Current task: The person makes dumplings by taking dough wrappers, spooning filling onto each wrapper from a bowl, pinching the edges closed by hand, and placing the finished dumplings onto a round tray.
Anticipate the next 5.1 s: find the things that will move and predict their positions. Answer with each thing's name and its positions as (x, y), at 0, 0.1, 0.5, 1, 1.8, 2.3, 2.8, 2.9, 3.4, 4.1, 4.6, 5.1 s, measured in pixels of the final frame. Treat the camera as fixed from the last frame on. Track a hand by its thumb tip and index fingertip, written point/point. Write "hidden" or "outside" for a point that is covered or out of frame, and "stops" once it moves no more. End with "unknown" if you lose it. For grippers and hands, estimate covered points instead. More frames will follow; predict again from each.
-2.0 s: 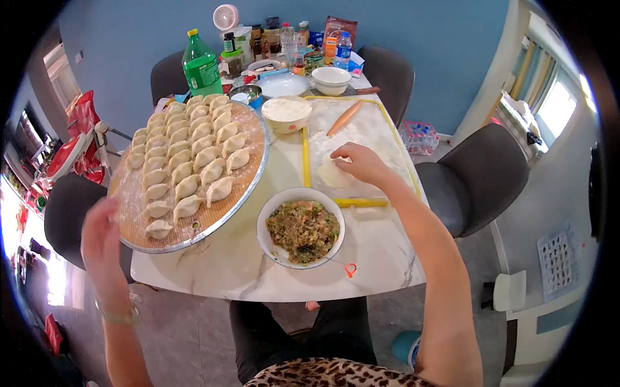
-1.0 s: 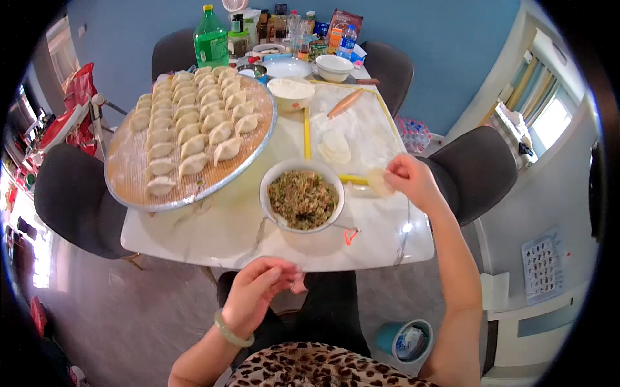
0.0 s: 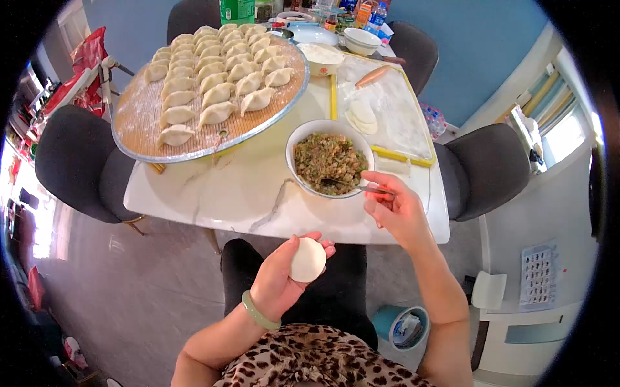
round dumpling wrapper: (307, 259) (305, 260) (298, 251) (297, 241) (302, 221) (311, 221) (312, 235) (309, 235) (302, 226) (312, 234) (316, 228) (329, 219)
metal spoon with red string: (358, 187) (356, 176) (370, 156) (351, 172) (359, 178) (360, 222) (332, 248) (329, 255) (334, 243) (365, 173) (365, 175) (375, 206)
left hand: (285, 222)/(309, 222) (282, 220)/(308, 220) (274, 211)/(301, 213) (284, 210)/(300, 201) (281, 186)/(303, 184) (278, 192)/(306, 181) (275, 208)/(301, 200) (272, 208)/(301, 201) (266, 198)/(294, 192) (286, 196)/(315, 196) (291, 186)/(323, 191) (296, 181)/(325, 177)
right hand: (357, 189)/(358, 160) (350, 170)/(347, 155) (365, 150)/(362, 146) (353, 166)/(344, 159) (379, 154)/(365, 164) (387, 203)/(368, 205) (335, 263)/(333, 249) (332, 268)/(326, 258) (353, 261)/(341, 248) (376, 168)/(366, 162) (383, 164)/(370, 165) (399, 187)/(381, 195)

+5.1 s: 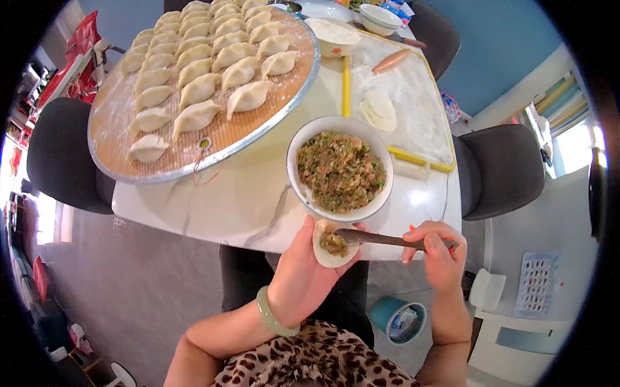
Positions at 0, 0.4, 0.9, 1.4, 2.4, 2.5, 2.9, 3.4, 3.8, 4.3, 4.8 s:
round dumpling wrapper: (335, 243) (333, 246) (326, 263) (324, 269) (313, 264) (311, 264) (314, 265) (318, 270) (334, 283) (336, 307) (333, 321)
metal spoon with red string: (389, 240) (350, 269) (372, 274) (372, 272) (368, 263) (370, 269) (393, 235) (377, 211) stops
left hand: (299, 201)/(334, 195) (298, 210)/(336, 209) (288, 226)/(328, 224) (285, 231)/(325, 227) (274, 228)/(312, 224) (274, 228)/(311, 224) (281, 229)/(318, 226) (284, 234)/(323, 231) (296, 249)/(337, 246) (335, 317)/(346, 275) (321, 319)/(340, 287)
right hand: (419, 222)/(398, 226) (352, 289)/(348, 280) (401, 271)/(383, 262) (400, 265)/(381, 258) (391, 249)/(375, 248) (404, 254)/(387, 252) (429, 225)/(412, 225) (419, 250)/(440, 225) (347, 278)/(351, 276) (340, 297)/(348, 296) (329, 311)/(334, 300)

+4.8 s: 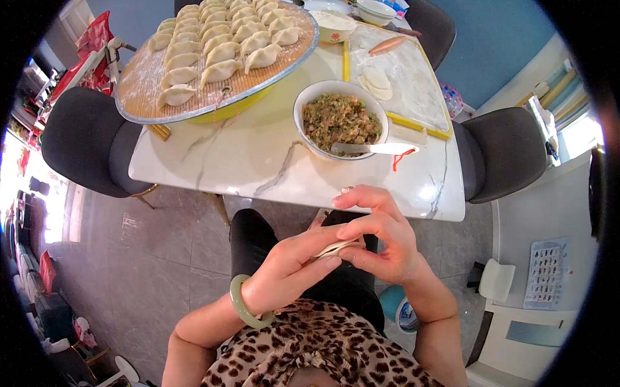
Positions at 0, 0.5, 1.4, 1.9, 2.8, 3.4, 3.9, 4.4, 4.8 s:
round dumpling wrapper: (338, 249) (338, 240) (328, 228) (329, 231) (317, 232) (325, 256) (319, 263) (320, 261) (317, 245)
left hand: (326, 250)/(344, 213) (336, 243)/(341, 195) (316, 218)/(326, 202) (316, 222)/(329, 210) (308, 226)/(309, 197) (325, 247)/(321, 218) (321, 250)/(317, 230) (318, 249)/(315, 225) (314, 233)/(314, 210)
right hand: (333, 237)/(338, 217) (340, 232)/(347, 221) (312, 217)/(297, 176) (304, 228)/(287, 198) (317, 235)/(328, 171) (338, 243)/(330, 204) (325, 257)/(310, 211) (320, 253)/(302, 208) (312, 244)/(303, 177)

